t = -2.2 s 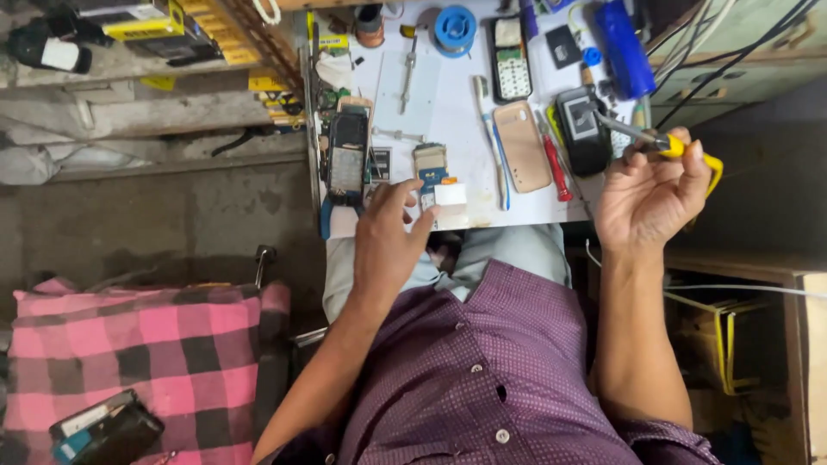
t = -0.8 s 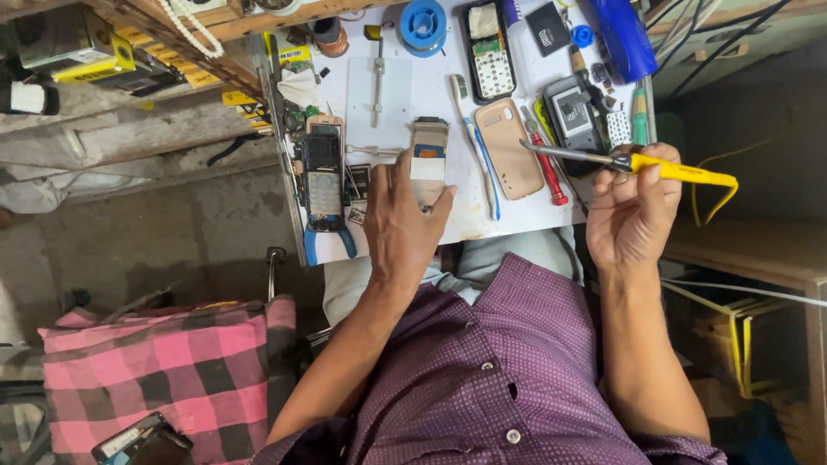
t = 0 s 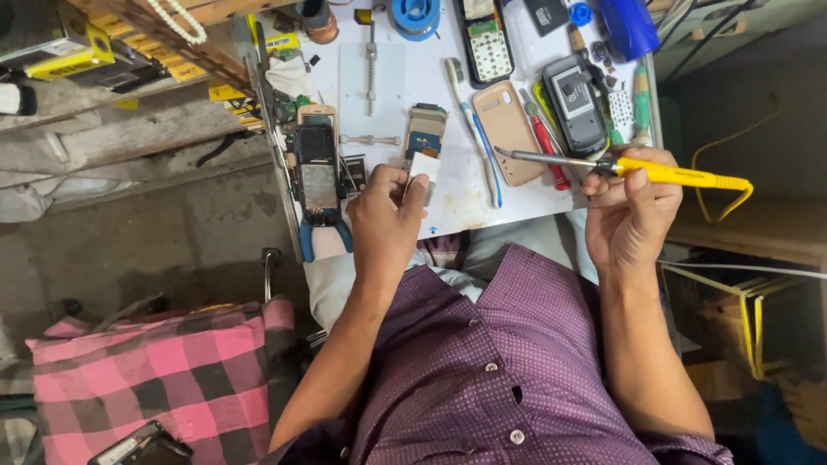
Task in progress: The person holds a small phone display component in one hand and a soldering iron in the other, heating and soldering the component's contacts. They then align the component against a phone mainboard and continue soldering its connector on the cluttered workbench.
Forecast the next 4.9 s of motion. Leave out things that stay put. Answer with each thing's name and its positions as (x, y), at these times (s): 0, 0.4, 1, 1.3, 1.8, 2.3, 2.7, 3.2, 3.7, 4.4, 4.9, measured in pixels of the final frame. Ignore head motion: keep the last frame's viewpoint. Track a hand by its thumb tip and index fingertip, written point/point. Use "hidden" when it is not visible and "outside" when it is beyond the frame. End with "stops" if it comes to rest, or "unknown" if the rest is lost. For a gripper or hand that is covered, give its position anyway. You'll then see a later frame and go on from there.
yellow soldering iron: (633, 168) (622, 172) (563, 266) (549, 264) (531, 264) (529, 265) (525, 263) (527, 259) stops
small phone display with orange flex connector: (423, 176) (423, 160) (423, 238) (425, 246) stops
blue and white phone mainboard: (423, 149) (429, 120) stops
left hand: (424, 179)/(411, 185) (420, 173)/(409, 160) (417, 241)/(403, 215) (418, 244)/(406, 228) (414, 245)/(402, 227) (414, 245)/(402, 228) (413, 245)/(402, 228) (414, 243)/(402, 226) (413, 242)/(396, 222) stops
right hand: (642, 173)/(633, 160) (623, 177)/(622, 161) (508, 250)/(524, 237) (493, 248)/(508, 235) (480, 248)/(491, 238) (478, 250)/(491, 240) (475, 249)/(487, 238) (474, 244)/(486, 233) stops

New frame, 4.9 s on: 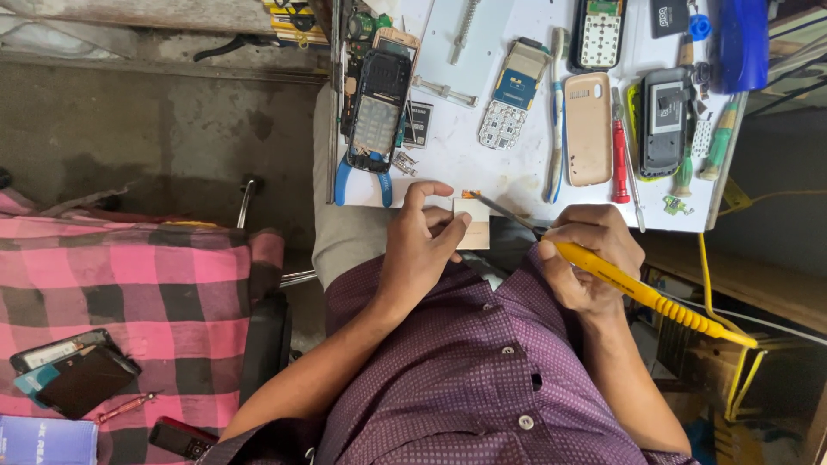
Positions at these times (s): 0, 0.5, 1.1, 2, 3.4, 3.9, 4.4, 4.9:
yellow soldering iron: (596, 265) (593, 262) (591, 260) (590, 260) (610, 245) (705, 204) (694, 211) (676, 217)
small phone display with orange flex connector: (472, 223) (470, 223) (470, 222) (471, 222) (471, 221) (518, 137) (546, 101) (537, 101)
left hand: (467, 217)/(449, 193) (465, 217)/(448, 195) (467, 217)/(447, 194) (467, 217)/(448, 195) (467, 216)/(448, 197) (512, 135)/(506, 105) (545, 94)/(538, 65) (538, 94)/(529, 66)
right hand: (540, 236)/(557, 227) (541, 234)/(555, 225) (539, 233)/(552, 224) (536, 232)/(547, 224) (572, 220)/(588, 214) (673, 185)/(710, 176) (676, 189)/(696, 168) (655, 190)/(673, 175)

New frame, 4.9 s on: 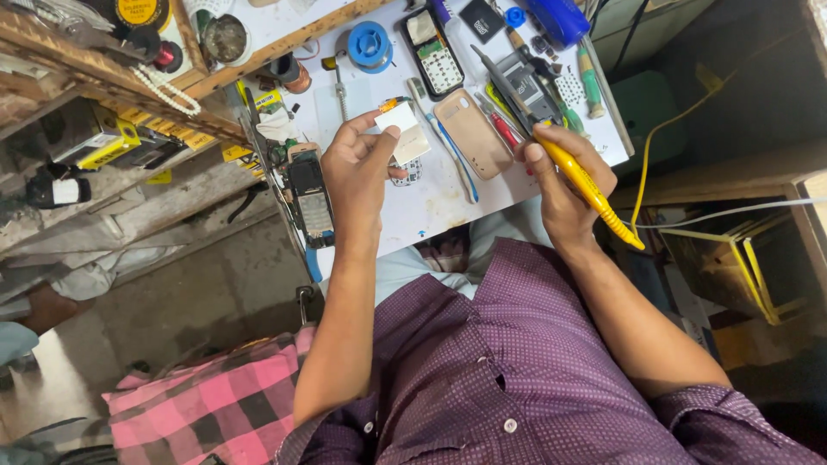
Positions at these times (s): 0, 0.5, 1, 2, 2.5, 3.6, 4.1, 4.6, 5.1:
yellow soldering iron: (563, 161) (528, 164) (500, 160) (527, 148) (521, 154) (536, 151) (533, 158) (494, 187) (533, 159)
small phone display with orange flex connector: (403, 133) (427, 134) (444, 137) (457, 152) (453, 155) (461, 153) (459, 164) (421, 209) (413, 238)
left hand: (395, 129)/(385, 112) (413, 140)/(410, 138) (440, 151)/(433, 153) (452, 149)/(443, 133) (445, 152)/(435, 129) unknown
right hand: (530, 150)/(538, 130) (485, 170)/(502, 146) (452, 182)/(475, 142) (484, 161)/(507, 135) (480, 170)/(500, 144) (491, 165)/(516, 139) (487, 177)/(514, 148) (469, 197)/(475, 178) (512, 159)/(517, 138)

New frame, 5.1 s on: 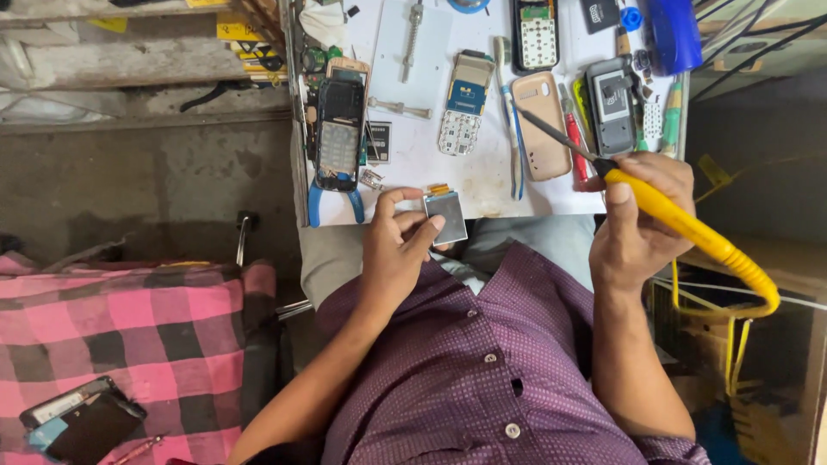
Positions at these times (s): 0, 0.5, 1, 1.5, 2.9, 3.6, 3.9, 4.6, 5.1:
yellow soldering iron: (641, 194) (639, 88) (611, 52) (608, 52) (586, 242) (569, 240) stops
left hand: (440, 222)/(421, 198) (440, 219)/(425, 196) (440, 218)/(425, 198) (439, 217)/(424, 196) (437, 226)/(422, 209) (437, 225)/(427, 221) stops
right hand: (619, 186)/(629, 165) (609, 73)/(623, 65) (576, 39)/(589, 30) (572, 38)/(585, 29) (537, 226)/(555, 215) (517, 225)/(535, 215) stops

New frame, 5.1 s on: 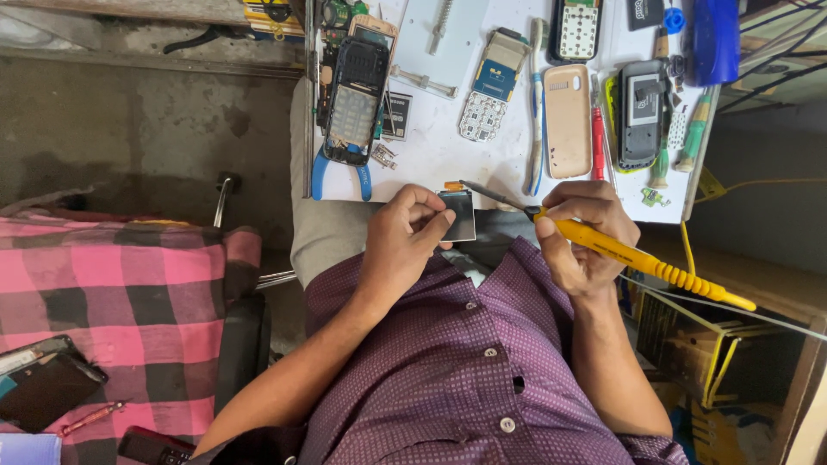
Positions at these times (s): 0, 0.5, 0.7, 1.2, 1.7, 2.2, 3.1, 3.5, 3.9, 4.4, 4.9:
right hand: (539, 216)/(557, 209) (537, 216)/(554, 208) (537, 216)/(554, 208) (536, 215)/(553, 208) (535, 215)/(552, 208) (534, 214)/(549, 207) (533, 212)/(547, 205) stops

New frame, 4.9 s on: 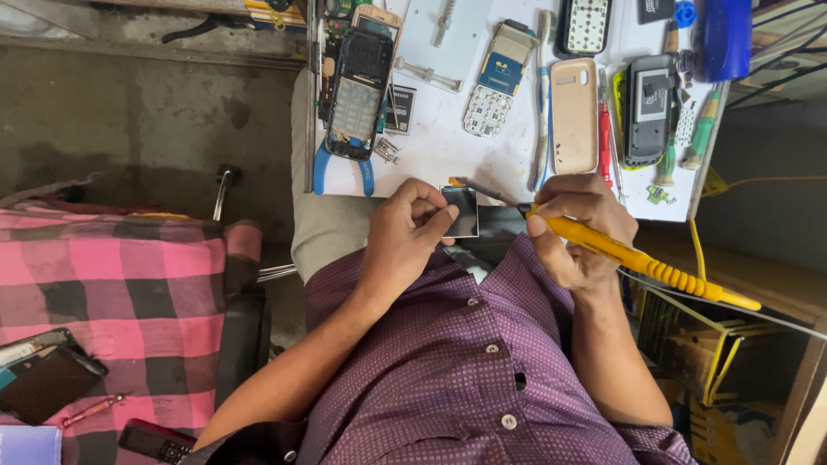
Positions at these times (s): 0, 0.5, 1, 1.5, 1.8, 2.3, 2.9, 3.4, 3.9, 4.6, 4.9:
right hand: (533, 214)/(546, 204) (530, 212)/(545, 205) (528, 211)/(543, 204) (526, 213)/(541, 205) (525, 212)/(540, 204) (524, 212)/(537, 204) (520, 212)/(534, 204) (527, 204)/(542, 196) (547, 211)/(564, 203) stops

